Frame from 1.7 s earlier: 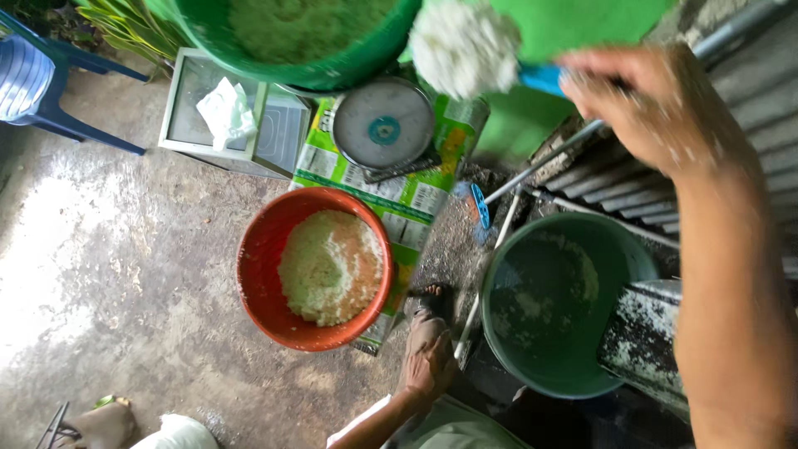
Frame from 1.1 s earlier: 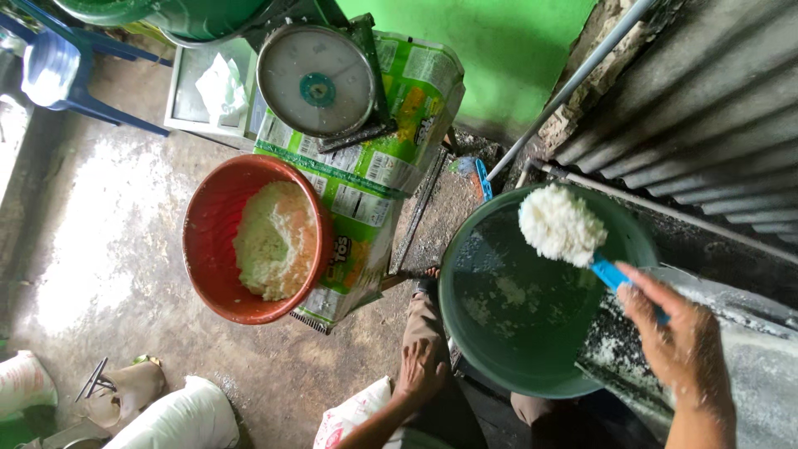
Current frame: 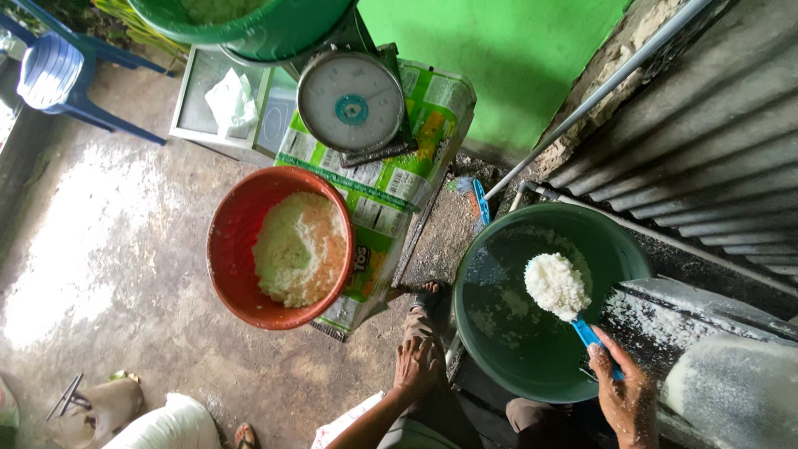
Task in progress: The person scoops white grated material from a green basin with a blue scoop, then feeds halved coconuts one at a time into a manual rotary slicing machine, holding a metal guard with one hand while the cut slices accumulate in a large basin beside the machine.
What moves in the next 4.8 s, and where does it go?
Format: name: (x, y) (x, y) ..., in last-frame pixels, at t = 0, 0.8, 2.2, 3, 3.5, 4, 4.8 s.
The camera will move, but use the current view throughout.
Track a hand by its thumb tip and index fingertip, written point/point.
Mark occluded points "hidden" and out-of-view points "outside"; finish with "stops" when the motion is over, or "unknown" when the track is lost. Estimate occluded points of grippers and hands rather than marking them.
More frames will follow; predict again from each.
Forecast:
blue plastic scoop: (574, 314) (540, 322) hidden (566, 371) stops
left hand: (442, 358)/(434, 328) (465, 291)/(470, 268) outside outside outside outside (536, 318)/(482, 304)
right hand: (592, 348)/(593, 329) (538, 329)/(552, 315) (541, 404)/(538, 398) outside outside outside outside

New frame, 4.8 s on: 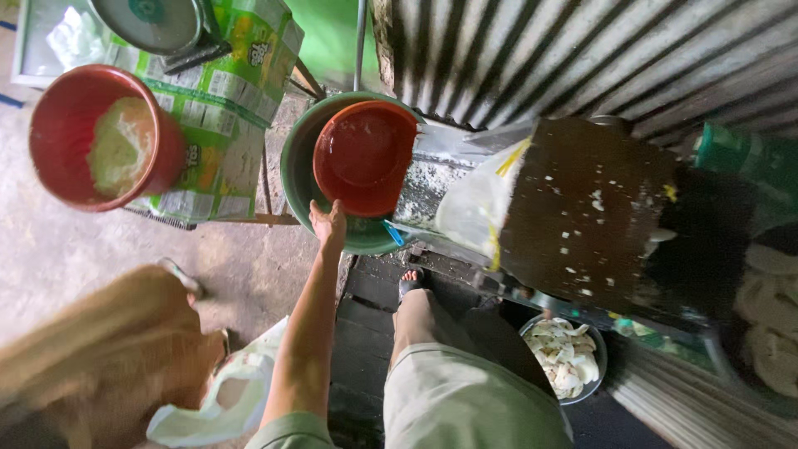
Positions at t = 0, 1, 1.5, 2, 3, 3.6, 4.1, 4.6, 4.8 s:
blue plastic scoop: (393, 233) (393, 233) (409, 239) (405, 243) (341, 209) (390, 172) stops
shallow red plastic bowl: (364, 158) (363, 162) (353, 171) stops
curved coconut piece: (657, 239) (657, 239) (657, 239) (657, 239) (657, 239) (657, 239) (657, 239) (622, 249) (625, 262)
white coconut wedge: hidden hidden hidden hidden outside outside outside (786, 268) (786, 268)
left hand: (340, 183)/(302, 182) (346, 186)/(334, 182) (415, 228)/(401, 218) (417, 231)/(398, 220) (350, 224)/(330, 198) (487, 220)/(461, 179) (518, 206)/(482, 166) (519, 205)/(481, 178) (518, 207)/(481, 179)
right hand: (758, 334)/(777, 330) (530, 363)/(533, 356) (545, 369)/(548, 363) (622, 385)/(623, 376) outside outside outside (623, 239)/(618, 238) (627, 254)/(623, 240)

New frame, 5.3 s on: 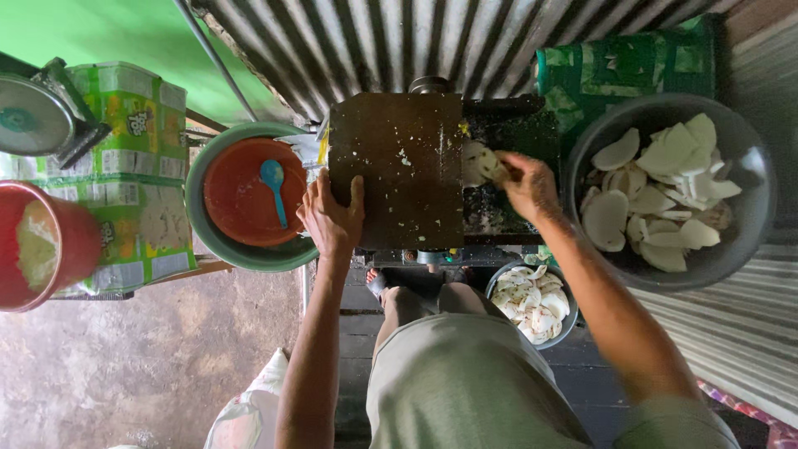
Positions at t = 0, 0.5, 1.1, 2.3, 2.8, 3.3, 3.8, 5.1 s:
curved coconut piece: (481, 163) (477, 168) (474, 172) (473, 173) (471, 174) (471, 174) (472, 173) (474, 181)
right hand: (496, 175)/(494, 154) (487, 177)/(489, 162) (488, 182)/(488, 164) (475, 177)/(478, 163) (483, 179)/(479, 169) (483, 181)/(480, 177) (474, 174)/(477, 174) (475, 191)/(481, 186)

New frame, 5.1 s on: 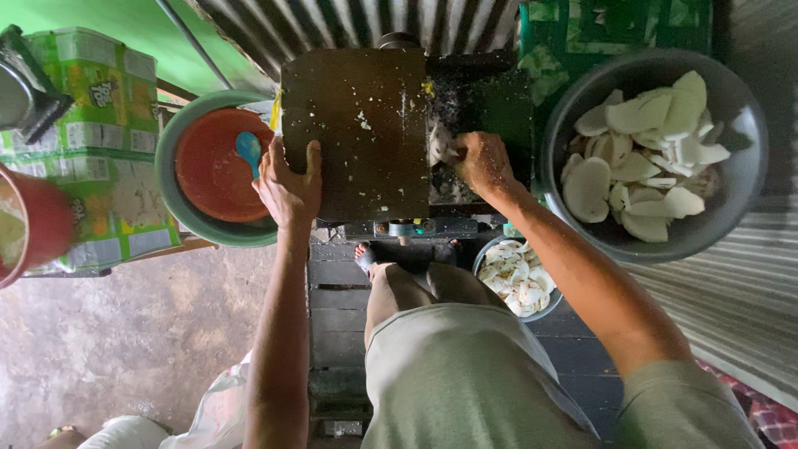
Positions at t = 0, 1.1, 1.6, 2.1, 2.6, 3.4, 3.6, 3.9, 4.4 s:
right hand: (448, 157)/(455, 151) (456, 146)/(456, 143) (453, 146)/(448, 142) (446, 142)/(448, 137) (455, 150)/(445, 142) (451, 142)/(442, 138) (449, 141)/(443, 142) (449, 143)/(439, 142) (440, 137)/(442, 138)

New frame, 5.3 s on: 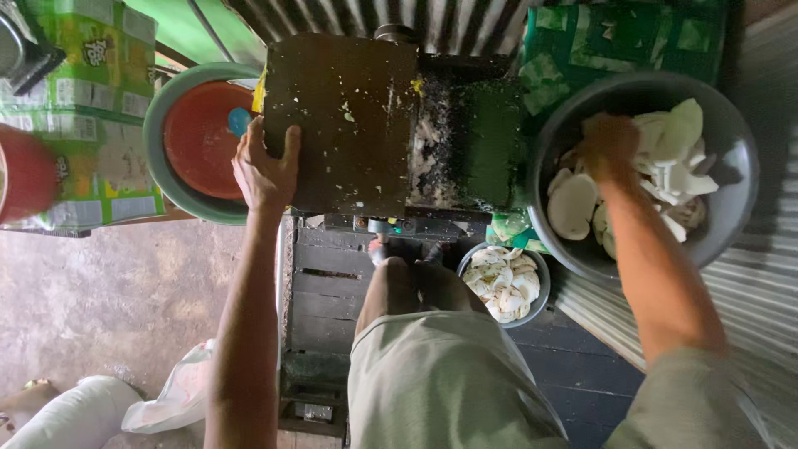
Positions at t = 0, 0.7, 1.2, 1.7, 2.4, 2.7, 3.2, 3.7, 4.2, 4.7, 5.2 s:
white coconut wedge: hidden (466, 139) (450, 135) (446, 131) (444, 127) (442, 125) (473, 151) (441, 157) stops
left hand: (294, 127)/(264, 118) (307, 132)/(257, 107) (308, 136)/(262, 108) (309, 137)/(260, 110) (308, 138)/(258, 111) (308, 136)/(254, 111) (308, 136)/(258, 109) (310, 138)/(260, 110) (310, 138)/(256, 110) (310, 138)/(251, 107) (309, 140)/(257, 106)
right hand: (582, 136)/(592, 126) (485, 146)/(482, 118) (464, 144)/(468, 132) (468, 144)/(464, 131) (455, 134)/(455, 129) (454, 136)/(445, 121) (479, 159)/(483, 135) (448, 172)/(440, 158) (443, 165)/(449, 160) (435, 159)/(442, 130) (458, 160)/(449, 156)

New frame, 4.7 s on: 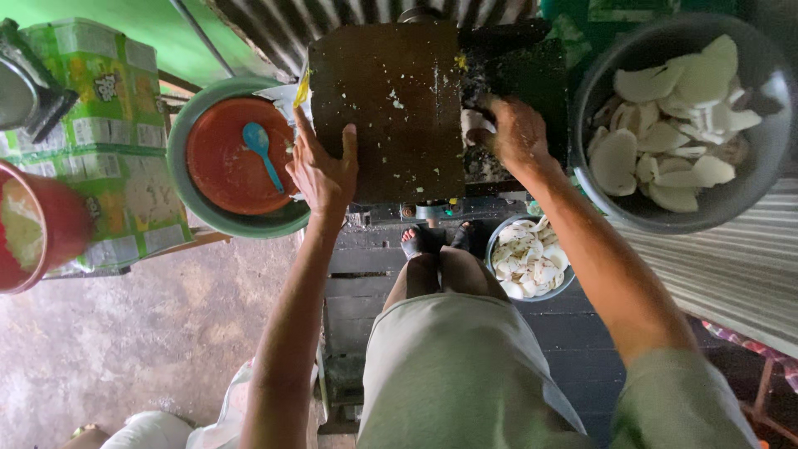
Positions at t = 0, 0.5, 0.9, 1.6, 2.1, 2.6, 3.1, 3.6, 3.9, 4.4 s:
white coconut wedge: (646, 84) (646, 84) (646, 84) (646, 84) (646, 84) (646, 84) (646, 84) (646, 84) (641, 67) hidden
left hand: (352, 129)/(290, 107) (351, 131)/(296, 104) (351, 132)/(295, 107) (349, 131)/(288, 107) (348, 132)/(285, 106) (347, 130)/(283, 104) (340, 132)/(277, 105) (335, 129)/(277, 100) (335, 125)/(283, 99) (339, 120)/(295, 104)
right hand: (474, 132)/(478, 101) (496, 130)/(485, 127) (495, 127)/(495, 126) (480, 128)/(478, 127) (479, 127)/(469, 124) (473, 125)/(464, 125) (478, 112)/(477, 114) (602, 96)/(631, 60) (602, 78)/(627, 61) (636, 36)/(640, 28)

